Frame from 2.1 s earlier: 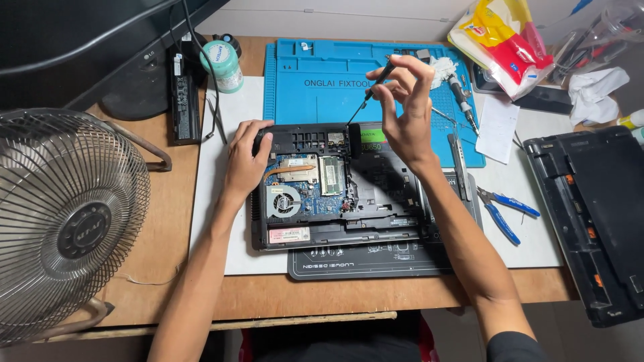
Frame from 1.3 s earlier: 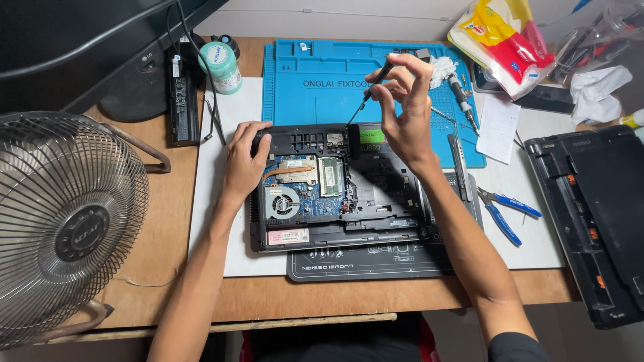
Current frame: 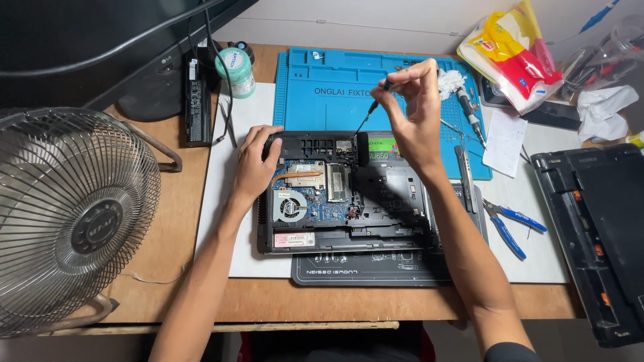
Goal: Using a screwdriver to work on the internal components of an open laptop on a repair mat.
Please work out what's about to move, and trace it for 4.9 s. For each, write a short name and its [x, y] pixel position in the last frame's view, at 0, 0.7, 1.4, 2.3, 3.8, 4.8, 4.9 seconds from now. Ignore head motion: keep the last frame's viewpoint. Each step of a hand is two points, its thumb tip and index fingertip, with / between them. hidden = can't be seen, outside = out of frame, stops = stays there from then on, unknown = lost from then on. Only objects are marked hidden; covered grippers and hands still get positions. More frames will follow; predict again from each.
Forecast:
black precision screwdriver with blue cap: [375, 104] [368, 106] [367, 103] [352, 104] [370, 119] [364, 125] [364, 127]
left hand: [277, 140]/[282, 128] [273, 139]/[279, 130] [273, 140]/[283, 134] [299, 150]/[293, 142] [291, 147]/[291, 144] stops
right hand: [376, 89]/[395, 80] [369, 96]/[384, 83] [371, 92]/[384, 69] [374, 89]/[407, 77] [366, 101]/[377, 83] [359, 116]/[382, 97] [359, 117]/[380, 95]

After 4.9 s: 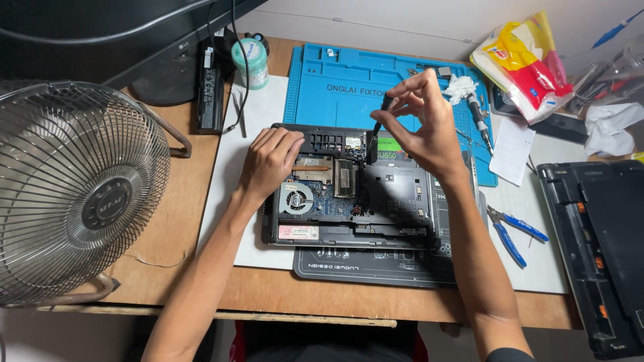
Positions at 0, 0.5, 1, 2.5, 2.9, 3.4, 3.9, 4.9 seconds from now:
black precision screwdriver with blue cap: [378, 124] [381, 123] [378, 123] [374, 138] [371, 144] [370, 144] [364, 139] [401, 123]
right hand: [374, 114]/[397, 93] [379, 107]/[398, 87] [375, 112]/[396, 96] [371, 139]/[380, 127] [365, 140]/[376, 131] [358, 143]/[369, 132] [366, 138]/[371, 128] [407, 112]/[429, 102]

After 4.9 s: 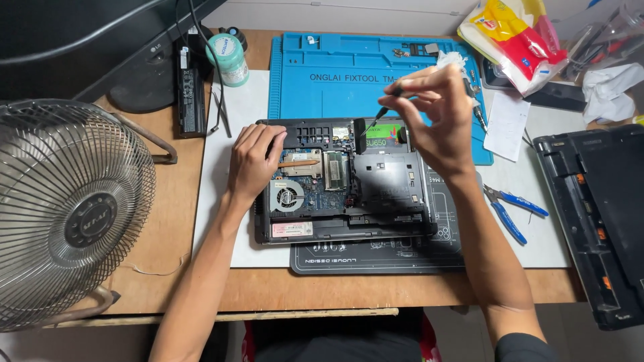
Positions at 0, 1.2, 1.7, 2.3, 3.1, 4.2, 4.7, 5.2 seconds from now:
black precision screwdriver with blue cap: [382, 112] [394, 97] [383, 117] [383, 127] [377, 117] [367, 125] [363, 132] [380, 113]
left hand: [283, 134]/[286, 133] [253, 111]/[256, 113] [251, 115]/[253, 117] [251, 116]/[254, 118] [251, 117]/[254, 119] [283, 140]/[281, 136] [297, 151]/[297, 146] [301, 152]/[301, 147]
right hand: [389, 99]/[409, 87] [398, 113]/[433, 82] [387, 135]/[397, 108] [382, 146]/[395, 122] [377, 130]/[399, 107] [368, 125]/[381, 110] [364, 134]/[375, 112] [392, 101]/[419, 82]

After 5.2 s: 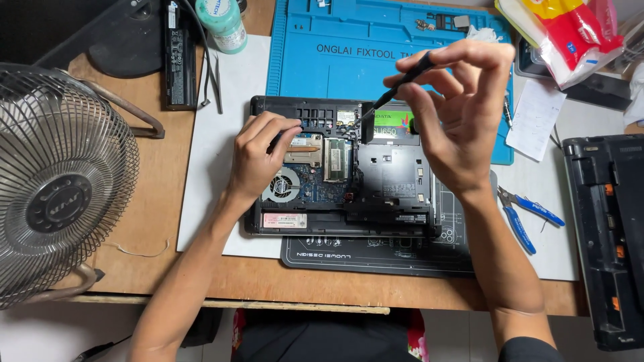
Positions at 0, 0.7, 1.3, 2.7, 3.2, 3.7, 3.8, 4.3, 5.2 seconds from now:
black precision screwdriver with blue cap: [389, 96] [384, 98] [384, 97] [384, 90] [377, 96] [407, 78] [414, 75] [446, 64] [574, 58]
left hand: [298, 130]/[298, 124] [308, 138]/[311, 131] [309, 139]/[310, 132] [311, 143]/[313, 134] [312, 143]/[313, 133] [311, 141]/[310, 134] [310, 141]/[309, 134] [311, 140]/[308, 137] [326, 28]/[322, 34]
right hand: [406, 81]/[443, 60] [389, 82]/[420, 60] [385, 82]/[416, 59] [401, 79]/[443, 64] [387, 90]/[431, 74] [438, 63]/[491, 52] [448, 58]/[503, 50] [489, 39]/[553, 31] [640, 28]/outside

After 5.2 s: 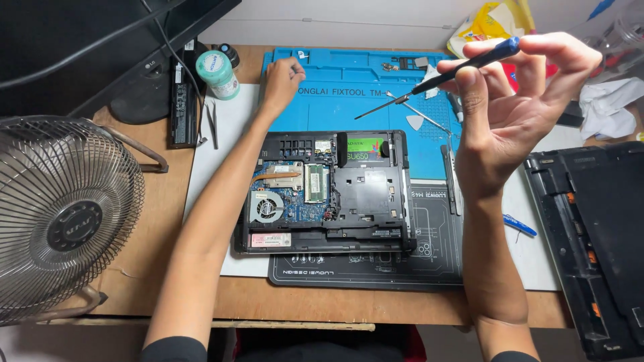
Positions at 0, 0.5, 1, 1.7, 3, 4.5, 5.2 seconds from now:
black precision screwdriver with blue cap: [435, 82] [419, 87] [414, 87] [410, 91] [410, 90] [401, 93] [396, 95]
left hand: [306, 75]/[302, 79] [303, 71]/[299, 77] [267, 74]/[284, 65] [272, 84]/[281, 75] [275, 82]/[283, 69] [299, 79]/[300, 78] [281, 84]/[291, 76]
right hand: [472, 59]/[525, 53] [451, 66]/[503, 59] [447, 66]/[495, 58] [445, 66]/[495, 61] [446, 67]/[493, 60] [435, 68]/[478, 63] [429, 70]/[472, 64]

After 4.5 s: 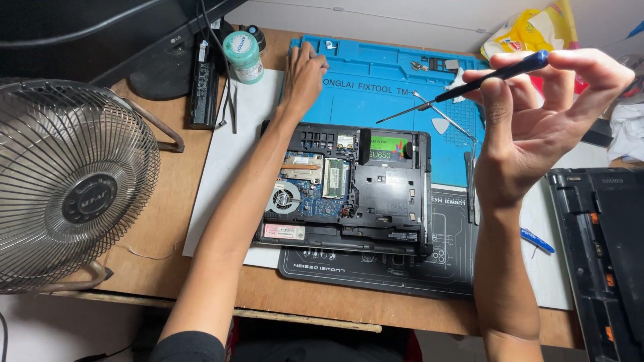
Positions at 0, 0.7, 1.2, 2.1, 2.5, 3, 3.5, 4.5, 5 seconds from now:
black precision screwdriver with blue cap: [458, 92] [452, 93] [460, 93] [455, 90] [484, 93] [455, 105] stops
left hand: [324, 69]/[324, 68] [303, 73]/[315, 66] [298, 68]/[314, 58] [321, 65]/[321, 65] [302, 63]/[310, 58] [309, 61]/[310, 58] stops
right hand: [499, 68]/[556, 66] [492, 70]/[549, 66] [501, 70]/[559, 67] [495, 69]/[552, 68] [516, 68]/[567, 60] [463, 90]/[491, 77] [461, 88]/[488, 74] [463, 88]/[491, 74] [467, 88]/[494, 74]

